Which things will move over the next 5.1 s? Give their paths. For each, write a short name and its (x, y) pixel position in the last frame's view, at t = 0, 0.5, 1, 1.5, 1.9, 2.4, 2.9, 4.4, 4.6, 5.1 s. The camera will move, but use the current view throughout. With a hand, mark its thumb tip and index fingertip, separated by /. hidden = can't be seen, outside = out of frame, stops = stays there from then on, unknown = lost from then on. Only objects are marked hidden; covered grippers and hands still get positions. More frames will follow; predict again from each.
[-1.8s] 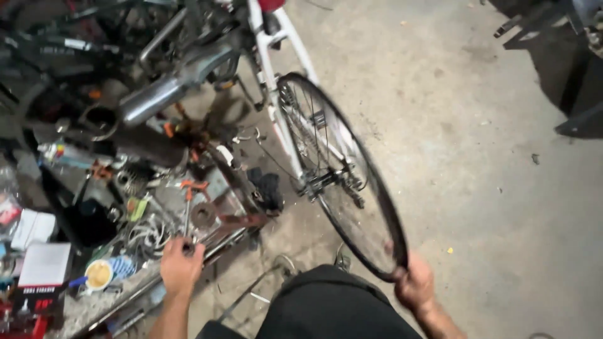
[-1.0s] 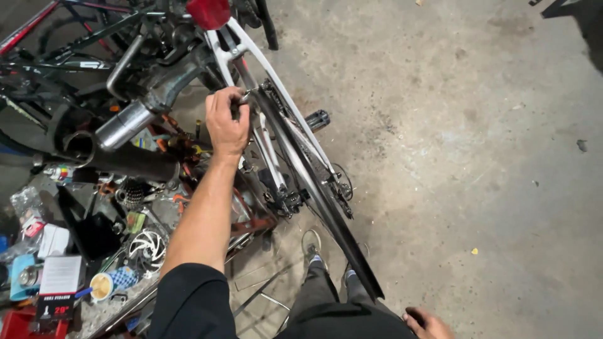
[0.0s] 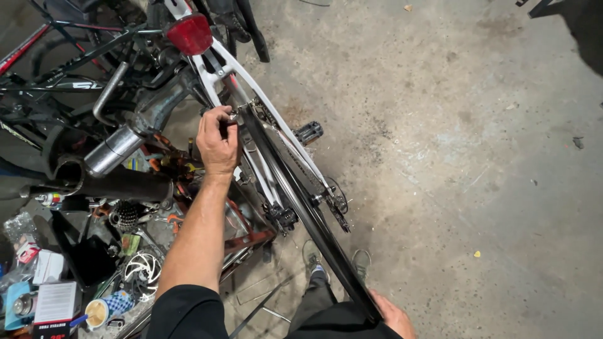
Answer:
black bicycle wheel without tire: (307, 209) (308, 209) (309, 208) (310, 208) (307, 206) (301, 207) (300, 206) (255, 214) (256, 216) (280, 206)
round metal spoke wrench: (232, 118) (231, 117) (232, 116) (232, 116) (231, 116) (229, 116) (213, 124) (263, 164) (252, 169) (279, 161)
left hand: (228, 120)/(227, 118) (228, 121)/(228, 118) (229, 121)/(227, 118) (229, 120)/(228, 118) (228, 120)/(228, 118) (227, 119)/(226, 117) (218, 128)/(208, 124) (276, 163)/(255, 156) (265, 170)/(248, 161) (295, 173)/(280, 166)
right hand: (367, 318)/(370, 287) (376, 311)/(370, 286) (374, 316)/(372, 288) (372, 311)/(370, 286) (359, 321)/(369, 302) (329, 280)/(338, 239) (353, 303)/(358, 263) (276, 200)/(269, 168) (275, 205)/(274, 174) (306, 205)/(304, 171)

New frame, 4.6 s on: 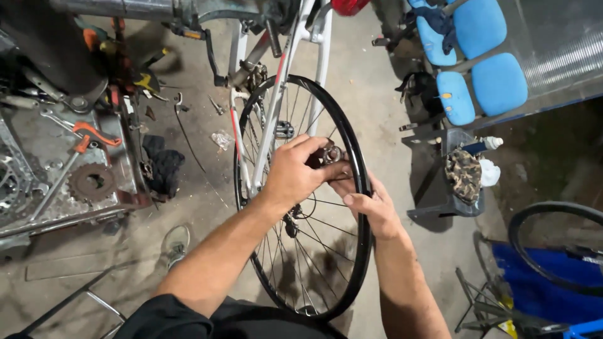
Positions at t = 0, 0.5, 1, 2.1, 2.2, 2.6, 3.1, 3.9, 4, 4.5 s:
black bicycle wheel without tire: (300, 197) (309, 196) (309, 192) (314, 197) (313, 200) (310, 207) (307, 212) (295, 216) stops
round metal spoke wrench: (331, 153) (344, 159) (342, 164) (344, 166) (343, 163) (347, 167) (316, 160) (343, 203) (344, 203) (344, 196)
left hand: (348, 163)/(330, 144) (353, 176)/(344, 164) (335, 165)/(334, 155) (345, 154)/(343, 160) (345, 157)/(343, 162) (346, 166)/(345, 180) (326, 175)/(316, 167) (353, 213)/(346, 197) (349, 217)/(346, 198) (351, 200)/(347, 193)
right hand: (342, 198)/(343, 168) (348, 207)/(350, 178) (342, 209)/(357, 158) (345, 209)/(362, 159) (348, 207)/(364, 158) (349, 216)/(363, 158) (362, 192)/(354, 164) (350, 219)/(353, 207) (347, 218)/(351, 204) (349, 214)/(355, 193)

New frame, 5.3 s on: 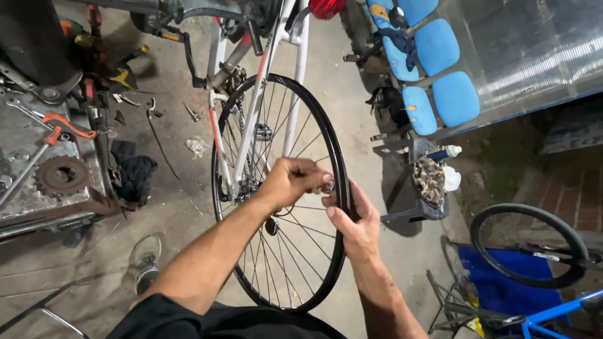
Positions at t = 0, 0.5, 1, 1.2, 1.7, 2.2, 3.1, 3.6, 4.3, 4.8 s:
round metal spoke wrench: (327, 186) (326, 186) (322, 185) (322, 187) (322, 167) (323, 168) (327, 178) (327, 161) (321, 177) (325, 174)
left hand: (333, 179)/(328, 180) (327, 183)/(322, 173) (319, 194)/(318, 188) (317, 198)/(323, 186) (326, 178)/(323, 162) (327, 183)/(321, 169) (332, 184)/(333, 172) (333, 173)/(323, 151) (328, 193)/(319, 175) (317, 187)/(323, 184)
right hand: (327, 208)/(343, 178) (326, 209)/(331, 201) (326, 208)/(338, 184) (319, 222)/(332, 174) (332, 202)/(334, 172) (329, 203)/(335, 167) (325, 209)/(346, 164) (332, 191)/(336, 166) (326, 220)/(332, 180) (313, 218)/(338, 162)

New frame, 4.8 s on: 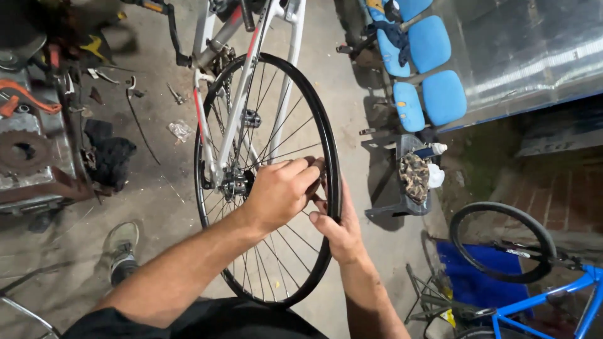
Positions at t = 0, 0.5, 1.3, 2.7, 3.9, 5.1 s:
round metal spoke wrench: (318, 167) (318, 172) (321, 179) (313, 188) (320, 191) (304, 162)
left hand: (309, 180)/(315, 177) (322, 182)/(324, 169) (328, 184)/(333, 163) (318, 200)/(316, 178) (328, 197)/(325, 197) (314, 176)/(305, 156)
right hand: (305, 212)/(332, 154) (311, 220)/(334, 161) (315, 208)/(341, 168) (314, 221)/(319, 196) (317, 222)/(342, 185) (317, 206)/(326, 161)

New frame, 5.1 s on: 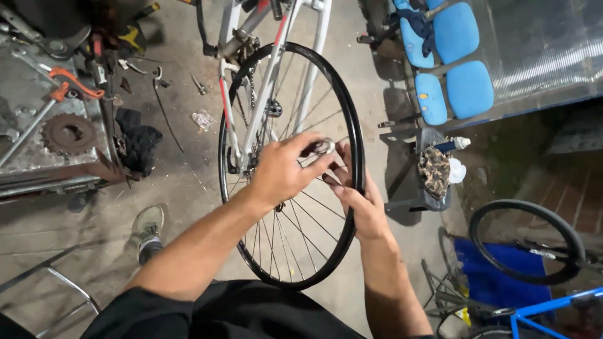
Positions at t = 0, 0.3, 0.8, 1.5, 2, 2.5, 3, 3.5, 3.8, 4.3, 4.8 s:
black bicycle wheel without tire: (286, 166) (288, 165) (288, 167) (292, 163) (292, 165) (297, 163) (289, 166) (293, 171) (301, 171) (311, 177) (322, 185)
round metal spoke wrench: (324, 147) (339, 146) (341, 147) (346, 152) (340, 157) (336, 141) (336, 158) (337, 161) (339, 161) (336, 164) (318, 174)
left hand: (333, 161)/(326, 142) (343, 157)/(338, 145) (333, 158)/(340, 146) (345, 155)/(347, 148) (344, 163)/(347, 148) (343, 156)/(338, 131) (341, 170)/(339, 153) (334, 170)/(331, 166) (335, 165)/(334, 150) (345, 172)/(341, 156) (338, 173)/(333, 166)
right hand: (336, 191)/(346, 147) (335, 204)/(345, 159) (335, 200)/(353, 158) (338, 189)/(363, 155) (332, 191)/(357, 150) (330, 211)/(340, 167) (331, 205)/(341, 164) (327, 205)/(351, 154) (328, 200)/(350, 157) (331, 199)/(352, 163) (336, 202)/(356, 159)

